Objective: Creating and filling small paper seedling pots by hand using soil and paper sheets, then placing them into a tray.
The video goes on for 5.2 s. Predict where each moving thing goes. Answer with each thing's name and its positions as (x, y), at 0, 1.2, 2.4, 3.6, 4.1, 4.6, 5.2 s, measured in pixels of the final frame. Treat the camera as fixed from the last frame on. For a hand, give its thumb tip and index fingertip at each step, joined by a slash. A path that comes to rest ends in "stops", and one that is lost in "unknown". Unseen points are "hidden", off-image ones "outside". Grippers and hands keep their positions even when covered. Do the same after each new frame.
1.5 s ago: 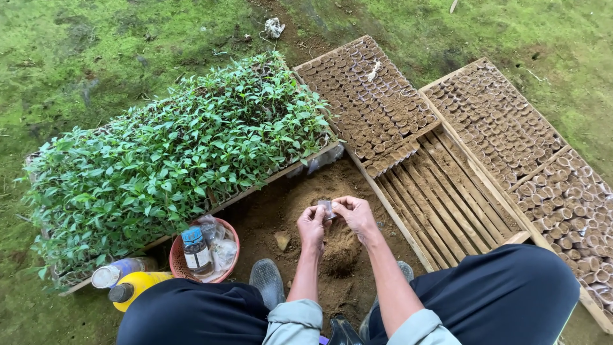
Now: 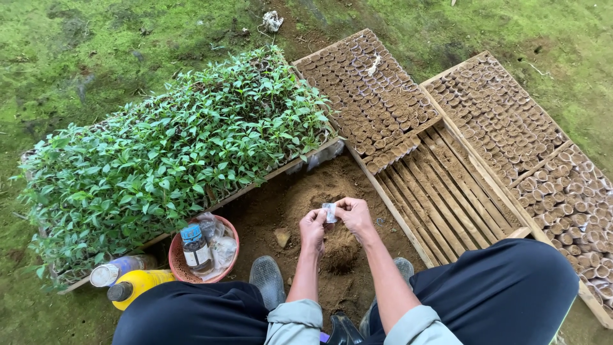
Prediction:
small paper seedling pot: (329, 212) (323, 213) (307, 214) (316, 212) (318, 214) (320, 216) (322, 225)
left hand: (322, 210)/(325, 210) (321, 218)/(323, 220) (309, 220)/(310, 220) (319, 219)/(321, 218) (321, 219)/(324, 219) (323, 218)/(325, 216) (316, 217)/(321, 220)
right hand: (331, 209)/(332, 206) (328, 216)/(325, 214) (324, 228)/(323, 225) (325, 210)/(322, 205) (325, 211)/(323, 207) (329, 222)/(324, 219) (327, 221)/(325, 220)

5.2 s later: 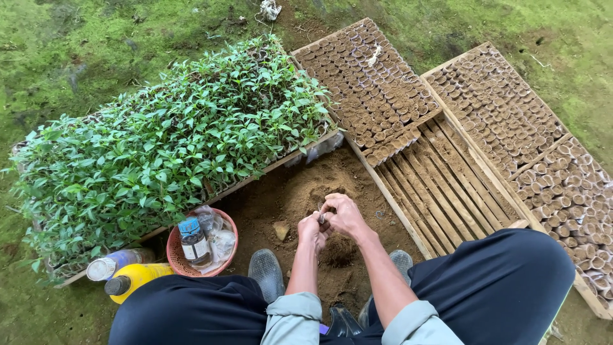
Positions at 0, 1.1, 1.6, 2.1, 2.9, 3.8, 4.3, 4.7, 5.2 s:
small paper seedling pot: (322, 219) (312, 211) (314, 210) (314, 209) (315, 209) (318, 208) stops
left hand: (315, 212)/(321, 215) (304, 204)/(305, 198) (306, 204)/(307, 198) (304, 204)/(307, 198) (306, 203)/(308, 199) stops
right hand: (327, 216)/(325, 215) (329, 209)/(331, 195) (327, 229)/(326, 224) (330, 196)/(330, 194) (324, 204)/(320, 198) (327, 205)/(320, 202) (326, 206)/(316, 202) (329, 210)/(319, 204) (326, 204)/(320, 197)

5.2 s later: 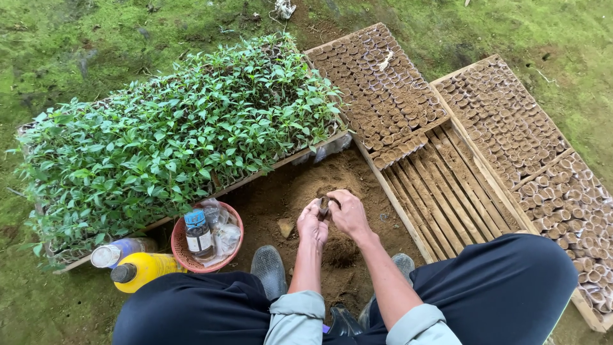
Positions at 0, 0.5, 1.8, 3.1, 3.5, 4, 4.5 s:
right hand: (331, 204)/(326, 197) (335, 196)/(333, 196) (336, 194)/(335, 190) (336, 206)/(327, 203) (331, 211)/(328, 208) (335, 202)/(330, 196) (330, 235)/(329, 226)

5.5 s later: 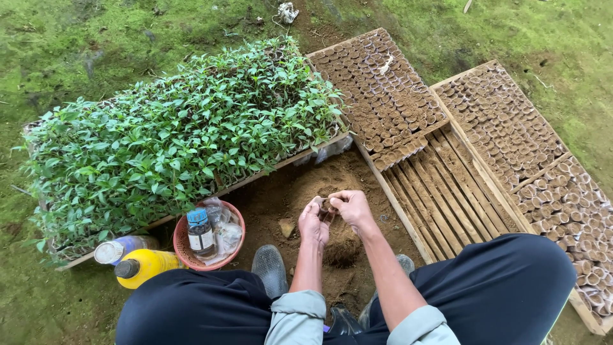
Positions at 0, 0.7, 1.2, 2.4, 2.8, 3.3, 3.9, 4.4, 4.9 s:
right hand: (331, 199)/(329, 195) (331, 200)/(325, 195) (325, 199)/(328, 198) (338, 204)/(337, 198) (325, 200)/(322, 196) (329, 196)/(330, 195) (323, 196)/(330, 194) (325, 200)/(330, 197) (331, 234)/(330, 228)

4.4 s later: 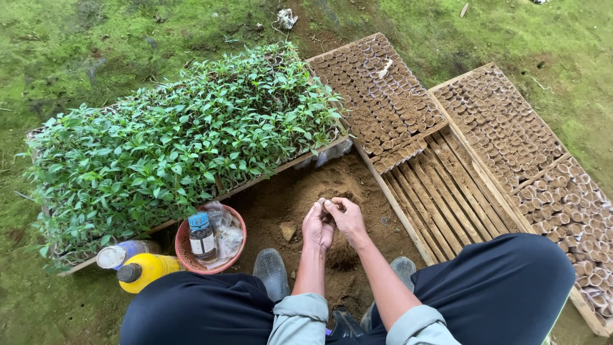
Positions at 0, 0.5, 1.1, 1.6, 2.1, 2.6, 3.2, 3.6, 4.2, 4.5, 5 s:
small paper seedling pot: (327, 208) (319, 210) (319, 210) (321, 209) (323, 210) (324, 211) (326, 210) (336, 208) (379, 193) (410, 173) (437, 132)
left hand: (316, 201)/(321, 198) (306, 206)/(312, 204) (306, 205)/(312, 204) (307, 205)/(313, 201) (312, 203)/(318, 199) (313, 204)/(318, 199) (311, 206)/(320, 202) (315, 198)/(331, 199) (356, 194)/(363, 195) (383, 201)/(373, 200) (390, 225)/(382, 195)
right hand: (325, 201)/(330, 199) (331, 236)/(330, 230) (333, 210)/(333, 205) (329, 202)/(328, 197) (324, 200)/(327, 199) (320, 208)/(327, 205) (324, 210)/(331, 202) (336, 206)/(340, 201) (372, 193)/(374, 191) (400, 174)/(401, 174) (426, 140)/(424, 139)

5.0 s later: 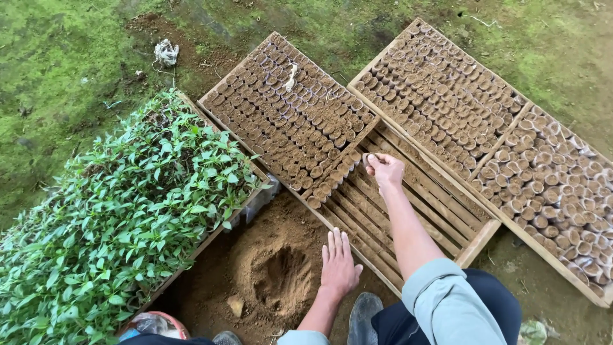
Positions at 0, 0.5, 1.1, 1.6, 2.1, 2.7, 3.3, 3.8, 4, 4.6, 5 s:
small paper seedling pot: (371, 161) (364, 147) (363, 149) (370, 155) stops
small white paper sleeve: hidden hidden hidden hidden hidden hidden (273, 212) (279, 245) (289, 257) (296, 263) (298, 273)
left hand: (358, 265)/(341, 233) (354, 267)/(341, 232) (355, 269)/(343, 234) (353, 269)/(343, 235) (336, 262)/(331, 252) (278, 253)/(279, 266) (263, 269)/(265, 268) (275, 255)/(284, 257) (278, 253)/(288, 256) (291, 264)/(291, 265) (292, 267)/(288, 262)
right hand: (370, 158)/(369, 156) (362, 148)/(362, 147) (359, 151)/(360, 147) (368, 152)/(370, 146) (345, 190)/(345, 182) (277, 235)/(280, 231) (270, 220)/(271, 210) (279, 245)/(280, 228) (286, 252)/(290, 236) (300, 261)/(302, 244) (291, 261)/(297, 253)

